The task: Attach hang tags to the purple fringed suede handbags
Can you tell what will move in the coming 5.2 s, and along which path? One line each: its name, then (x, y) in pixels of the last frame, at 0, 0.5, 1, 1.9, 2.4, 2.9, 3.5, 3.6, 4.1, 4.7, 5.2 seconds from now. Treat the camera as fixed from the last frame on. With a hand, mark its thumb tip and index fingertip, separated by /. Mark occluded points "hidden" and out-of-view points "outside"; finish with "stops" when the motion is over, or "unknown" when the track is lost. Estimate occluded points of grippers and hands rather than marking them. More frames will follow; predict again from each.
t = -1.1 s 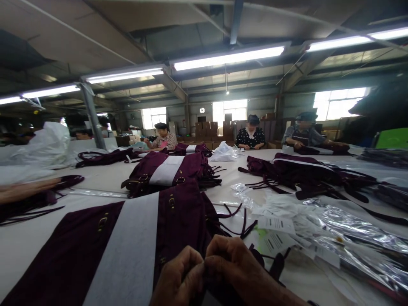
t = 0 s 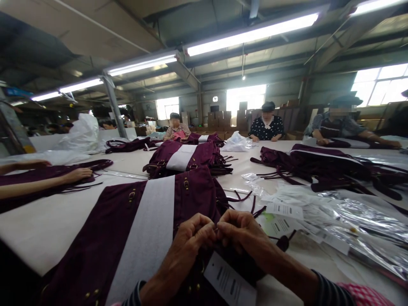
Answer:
purple fringed suede handbag: (153, 238) (154, 232) (163, 200) (174, 187) (174, 187) (172, 187) (160, 195) (160, 195) (160, 195) (160, 195) (150, 250)
plastic-wrapped tag with ribbon: hidden hidden hidden (246, 175) (246, 176) (247, 172) (250, 165) (248, 175) (230, 272) outside (222, 263)
left hand: (213, 225)/(213, 234) (197, 277)/(198, 264) unknown
right hand: (217, 224)/(221, 233) (229, 298)/(214, 249) (244, 244)/(236, 235) (254, 179)/(252, 177) (252, 176)/(252, 178) unknown

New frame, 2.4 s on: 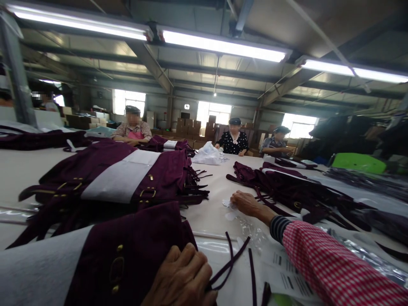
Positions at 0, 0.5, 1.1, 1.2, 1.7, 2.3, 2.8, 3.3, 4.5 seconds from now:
purple fringed suede handbag: (76, 268) (54, 289) hidden hidden hidden hidden hidden hidden hidden
plastic-wrapped tag with ribbon: (228, 202) (235, 202) (254, 202) (268, 233) hidden hidden hidden hidden hidden
left hand: (207, 290)/(206, 280) (208, 287)/(207, 283) (219, 275)/(211, 238) (232, 275)/(213, 222) unknown

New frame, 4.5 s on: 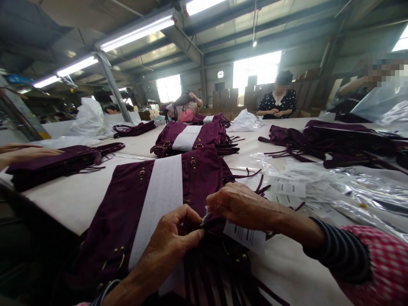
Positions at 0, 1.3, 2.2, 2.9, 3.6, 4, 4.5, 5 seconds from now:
purple fringed suede handbag: (163, 212) (158, 218) (156, 217) (151, 218) stops
plastic-wrapped tag with ribbon: (214, 214) (206, 218) (251, 248) (246, 247) (246, 248) (246, 250) (250, 250) (237, 253)
left hand: (207, 231)/(200, 227) (200, 237)/(198, 214) (208, 219)/(204, 229) (198, 212)/(195, 222) (196, 217)/(191, 224) (198, 217)/(197, 224) (202, 225)/(196, 231) (194, 213)/(193, 222)
right hand: (218, 210)/(222, 217) (215, 233)/(212, 242) (205, 213)/(209, 218) (208, 229)/(202, 233) (210, 229)/(202, 234) (209, 231)/(203, 235) (208, 227)/(208, 233) (220, 234)/(210, 222)

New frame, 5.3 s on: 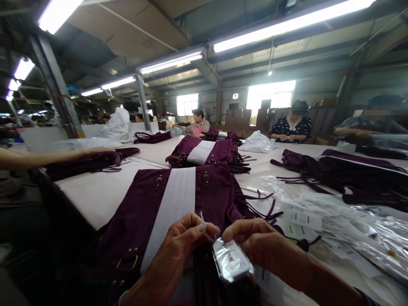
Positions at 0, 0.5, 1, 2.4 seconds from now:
plastic-wrapped tag with ribbon: (232, 259) (220, 225) (218, 227) (228, 233)
left hand: (207, 224)/(206, 232) (199, 220)/(199, 228) (210, 227)/(208, 227) (229, 233)/(223, 230)
right hand: (243, 250)/(225, 243) (224, 224)/(229, 240) (228, 230)/(236, 232) (228, 243)/(225, 238)

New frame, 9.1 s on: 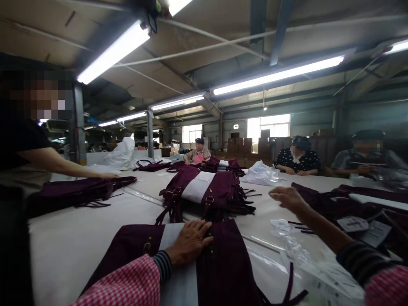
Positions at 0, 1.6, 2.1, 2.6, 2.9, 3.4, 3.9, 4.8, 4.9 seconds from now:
right hand: (260, 196)/(259, 198) (286, 227)/(284, 227) (326, 216)/(327, 220) outside outside outside outside outside outside

